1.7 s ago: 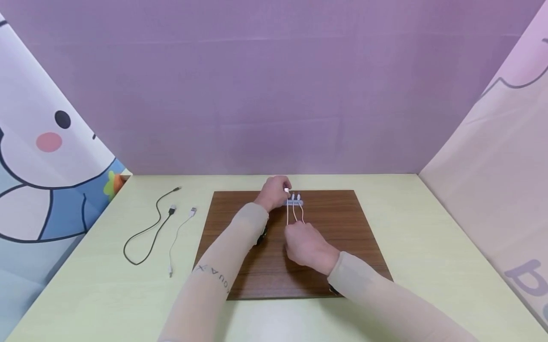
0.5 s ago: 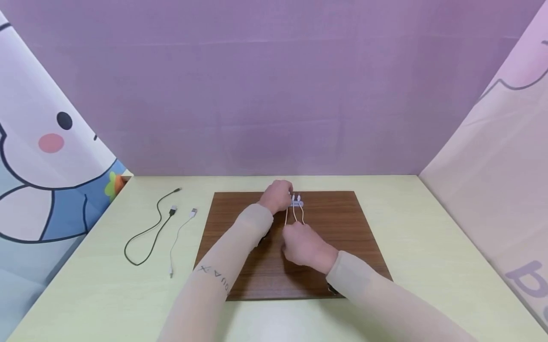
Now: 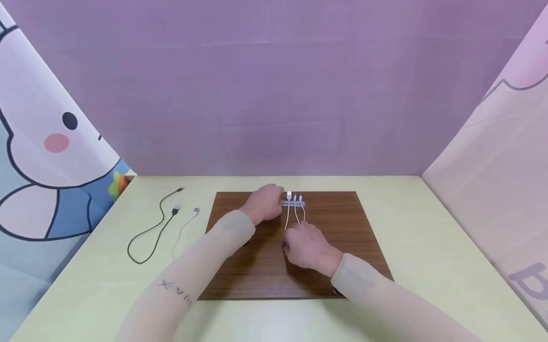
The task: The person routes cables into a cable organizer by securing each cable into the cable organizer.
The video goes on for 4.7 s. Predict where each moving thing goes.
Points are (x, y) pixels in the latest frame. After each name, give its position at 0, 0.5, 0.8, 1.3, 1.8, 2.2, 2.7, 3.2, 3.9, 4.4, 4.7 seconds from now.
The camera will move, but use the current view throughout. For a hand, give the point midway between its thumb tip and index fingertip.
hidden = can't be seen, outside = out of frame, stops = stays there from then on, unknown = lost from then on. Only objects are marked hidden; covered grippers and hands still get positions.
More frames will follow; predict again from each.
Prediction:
white USB cable: (180, 237) (180, 237) (180, 237) (180, 237) (180, 237) (167, 275) (162, 282) (176, 257) (227, 237) (257, 228) (265, 223)
left hand: (277, 203) (260, 213) (244, 211) (216, 204) (195, 203) (195, 212) (204, 211) (220, 203) (257, 193) (271, 184) (275, 181)
right hand: (288, 250) (286, 248) (285, 245) (286, 247) (287, 250) (287, 250) (282, 246) (264, 234) (253, 245) (256, 256) (265, 249)

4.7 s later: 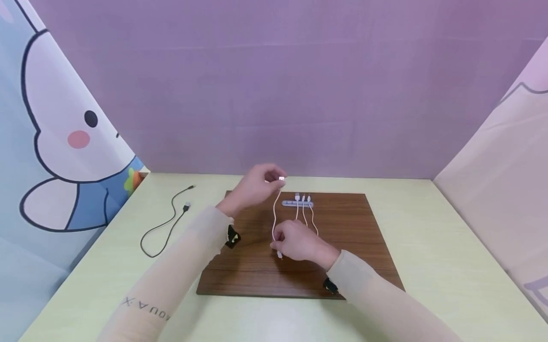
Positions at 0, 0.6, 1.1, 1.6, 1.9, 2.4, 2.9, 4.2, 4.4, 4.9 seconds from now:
white USB cable: (275, 217) (285, 211) (293, 210) (291, 214) (291, 217) (291, 219) stops
left hand: (284, 181) (286, 174) (295, 179) (292, 186) (293, 190) (291, 192) (291, 192) (260, 202) (248, 206) (213, 202)
right hand: (273, 247) (283, 243) (291, 245) (291, 247) (291, 249) (292, 249) (291, 252) (286, 254) stops

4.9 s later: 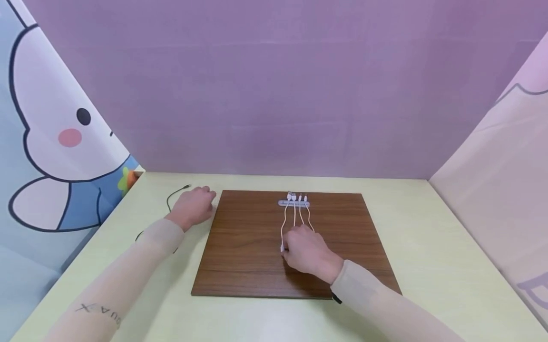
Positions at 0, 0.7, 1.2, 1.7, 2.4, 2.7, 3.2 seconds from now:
black USB cable: (137, 237) (137, 237) (181, 190) (179, 244) (197, 246) (207, 246) (220, 248)
left hand: (209, 202) (182, 204) (185, 206) (206, 199) (230, 190) (240, 186) (249, 179)
right hand: (284, 255) (283, 252) (275, 252) (258, 250) (242, 230) (235, 227) (237, 228)

